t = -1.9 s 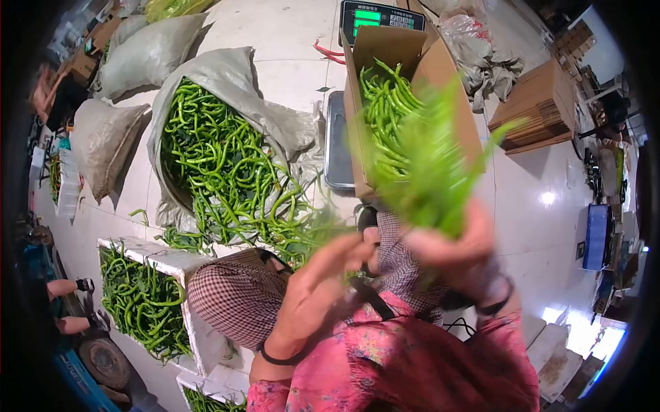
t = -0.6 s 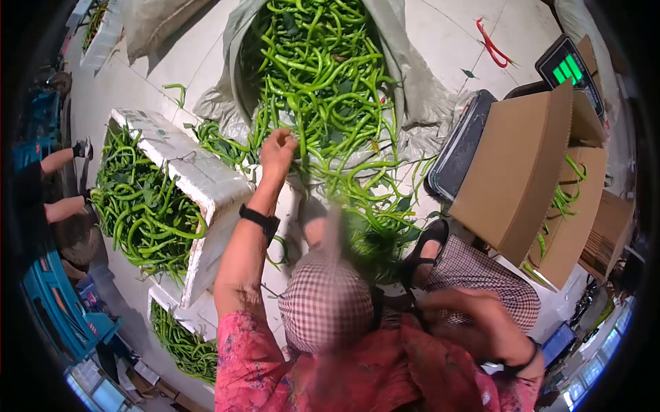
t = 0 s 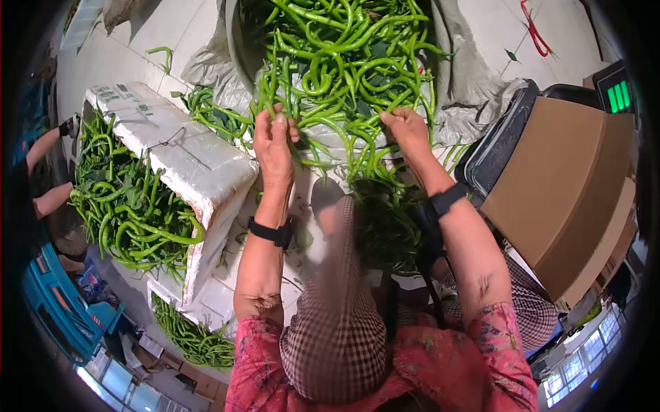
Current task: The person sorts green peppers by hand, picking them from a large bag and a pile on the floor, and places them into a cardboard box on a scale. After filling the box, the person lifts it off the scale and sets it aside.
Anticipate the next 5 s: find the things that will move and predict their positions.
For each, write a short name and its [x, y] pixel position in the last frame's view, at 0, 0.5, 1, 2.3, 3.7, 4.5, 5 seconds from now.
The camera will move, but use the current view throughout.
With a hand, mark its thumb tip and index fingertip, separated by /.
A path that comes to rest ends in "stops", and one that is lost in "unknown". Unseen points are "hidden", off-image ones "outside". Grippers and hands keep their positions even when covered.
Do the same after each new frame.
small bunch of green peppers: hidden [429, 79] [418, 99] [415, 91] [426, 157] [458, 185] [462, 151]
bunch of curly green peppers: hidden hidden [333, 86] [355, 113] [371, 109] [352, 107] [288, 101]
left hand: [283, 115]/[284, 108] [326, 142]/[331, 126] [324, 94]/[324, 82] [364, 137]/[366, 126] [365, 110]/[367, 106] [339, 109]/[347, 91] [287, 91]/[290, 69]
right hand: [382, 116]/[391, 121] [428, 88]/[424, 92] [431, 116]/[421, 106] [420, 106]/[419, 92] [420, 159]/[415, 160] [446, 204]/[437, 197] [461, 158]/[443, 140]

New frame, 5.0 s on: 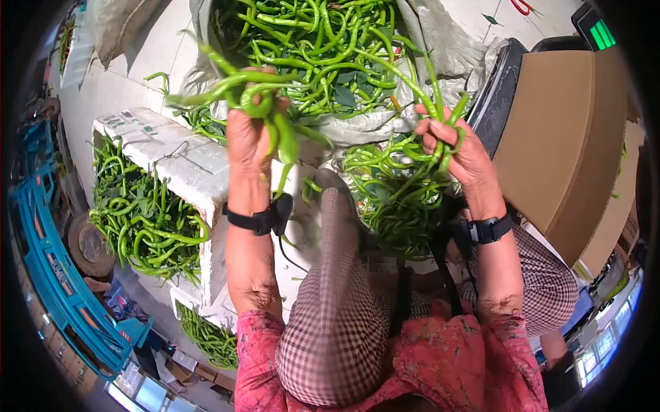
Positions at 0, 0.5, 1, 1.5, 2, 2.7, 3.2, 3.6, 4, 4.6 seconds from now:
small bunch of green peppers: [437, 115] [419, 129] [343, 156] [333, 136] [330, 141] [325, 141] [330, 140] [333, 142] [385, 146] [492, 227]
bunch of curly green peppers: [256, 98] [203, 131] [267, 147] [269, 145] [263, 143] [267, 139] [272, 139] [277, 134] [220, 148] [144, 403]
left hand: [251, 90]/[253, 71] [194, 127]/[193, 116] [263, 139]/[259, 134] [263, 139]/[259, 133] [255, 132]/[261, 133] [262, 127]/[268, 128] [265, 128]/[274, 129] [272, 121]/[279, 122] [206, 142]/[217, 127] [104, 402]/[90, 389]
right hand: [435, 121]/[418, 109] [411, 133]/[404, 129] [339, 165]/[333, 160] [327, 137]/[318, 136] [324, 160]/[318, 152] [318, 154]/[320, 138] [325, 153]/[319, 140] [327, 151]/[326, 142] [371, 163]/[355, 147] [486, 285]/[468, 210]

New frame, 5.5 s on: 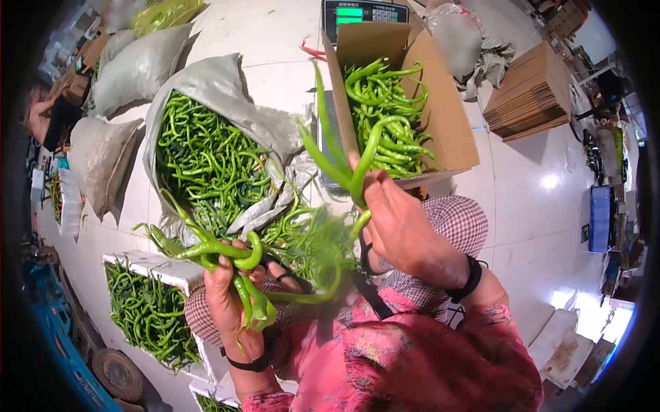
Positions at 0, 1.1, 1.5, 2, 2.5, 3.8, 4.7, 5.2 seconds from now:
small bunch of green peppers: [349, 165] [383, 122] [383, 122] hidden hidden hidden hidden hidden
bunch of curly green peppers: [229, 263] [271, 240] [278, 236] [286, 231] [287, 234] [286, 237] [282, 261] [272, 260]
long bent green pepper: hidden [370, 111] [370, 111] [370, 112] [380, 111] [435, 36] hidden hidden
curled green peppers: hidden hidden hidden hidden hidden hidden [304, 246] [329, 197]
left hand: [221, 267]/[224, 244] [261, 234]/[262, 225] [273, 230]/[278, 226] [281, 226]/[285, 222] [281, 227]/[283, 223] [280, 231]/[284, 226] [291, 245]/[290, 235] [278, 240]/[281, 229]
right hand: [374, 208]/[361, 159] [411, 154]/[403, 147] [428, 127]/[427, 119] [385, 110]/[378, 97] [418, 108]/[390, 106] [499, 95]/[474, 59] [306, 267]/[295, 244] [350, 186]/[319, 195]

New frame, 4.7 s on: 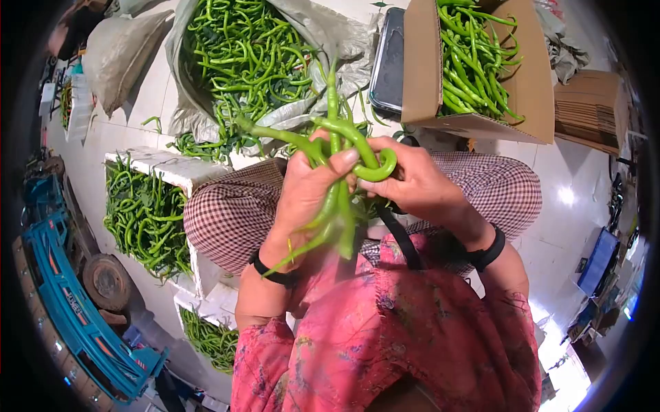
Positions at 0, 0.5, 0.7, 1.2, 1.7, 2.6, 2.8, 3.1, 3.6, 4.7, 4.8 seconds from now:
bunch of curly green peppers: [332, 170] [317, 166] [319, 159] [313, 154] [317, 159] [348, 184] [316, 188] [317, 187] [339, 152] [425, 126] [429, 121]
curled green peppers: [366, 157] [419, 104] [492, 74] hidden hidden hidden hidden hidden hidden hidden hidden
hooked green pepper: hidden hidden hidden hidden [348, 212] [418, 92] [424, 111] [360, 179] [377, 143] hidden hidden
left hand: [353, 152]/[350, 139] [335, 141]/[337, 129] [335, 139]/[341, 131] [314, 127]/[337, 122] [345, 139]/[330, 122] [365, 184]/[360, 170] [343, 162]/[351, 159] [305, 139]/[334, 128] [311, 141]/[322, 128] [340, 232]/[344, 200] [325, 232]/[332, 203]
right hand: [365, 185]/[351, 153] [449, 101]/[407, 97] [526, 76]/[479, 55] [486, 131]/[476, 97] [340, 184]/[338, 208] [422, 124]/[411, 120] [420, 139]/[410, 136] [362, 193]/[346, 188] [382, 168]/[362, 160] [446, 126]/[409, 108] [448, 111]/[417, 99]

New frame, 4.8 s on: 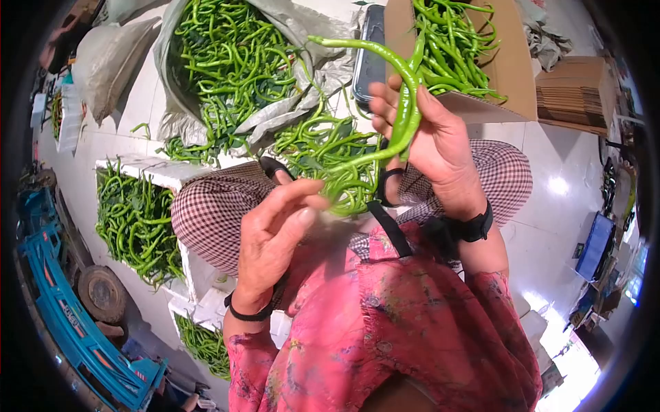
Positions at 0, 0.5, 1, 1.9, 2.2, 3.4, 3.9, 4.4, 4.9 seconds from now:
bunch of curly green peppers: [406, 98] [407, 94] [556, 9] outside [461, 9] hidden hidden hidden hidden
hooked green pepper: hidden hidden hidden hidden hidden [477, 4] outside outside hidden
left hand: [309, 213]/[315, 184] [320, 213]/[323, 186] [173, 179]/[182, 158] [219, 123]/[223, 118] [242, 117]/[246, 113] [250, 139]/[254, 136] [252, 142]/[256, 141] [254, 145]/[257, 144] [251, 151]/[256, 149]
right hand: [424, 87]/[393, 78] [414, 115]/[381, 94] [563, 23]/[544, 6] [542, 7]/outside [475, 15]/[479, 4] outside outside outside [465, 17]/outside

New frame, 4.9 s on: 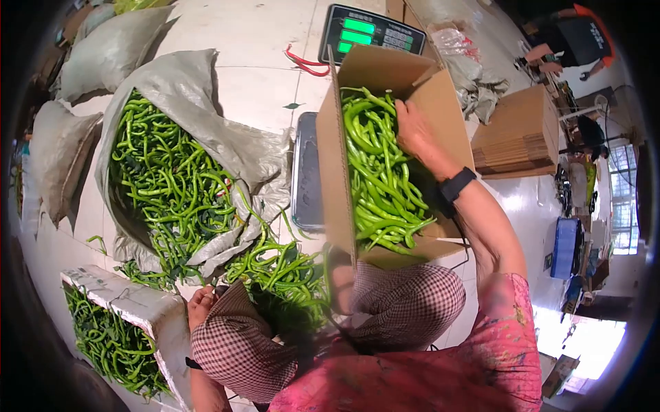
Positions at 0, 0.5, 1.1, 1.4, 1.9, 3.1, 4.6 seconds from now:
bunch of long green peppers: hidden hidden hidden [166, 200] [161, 195] [186, 231] [163, 227]
left hand: [208, 294]/[212, 291] [191, 276]/[193, 277] [152, 234]/[149, 231] [148, 218]/[146, 221] [137, 202]/[139, 200] [179, 255]/[178, 250] [161, 236]/[151, 231]
right hand: [400, 125]/[398, 103] [365, 227]/[356, 196] [202, 246]/[202, 241] [174, 191]/[174, 179] [162, 184]/[158, 158] [201, 230]/[199, 209] [183, 250]/[173, 238]

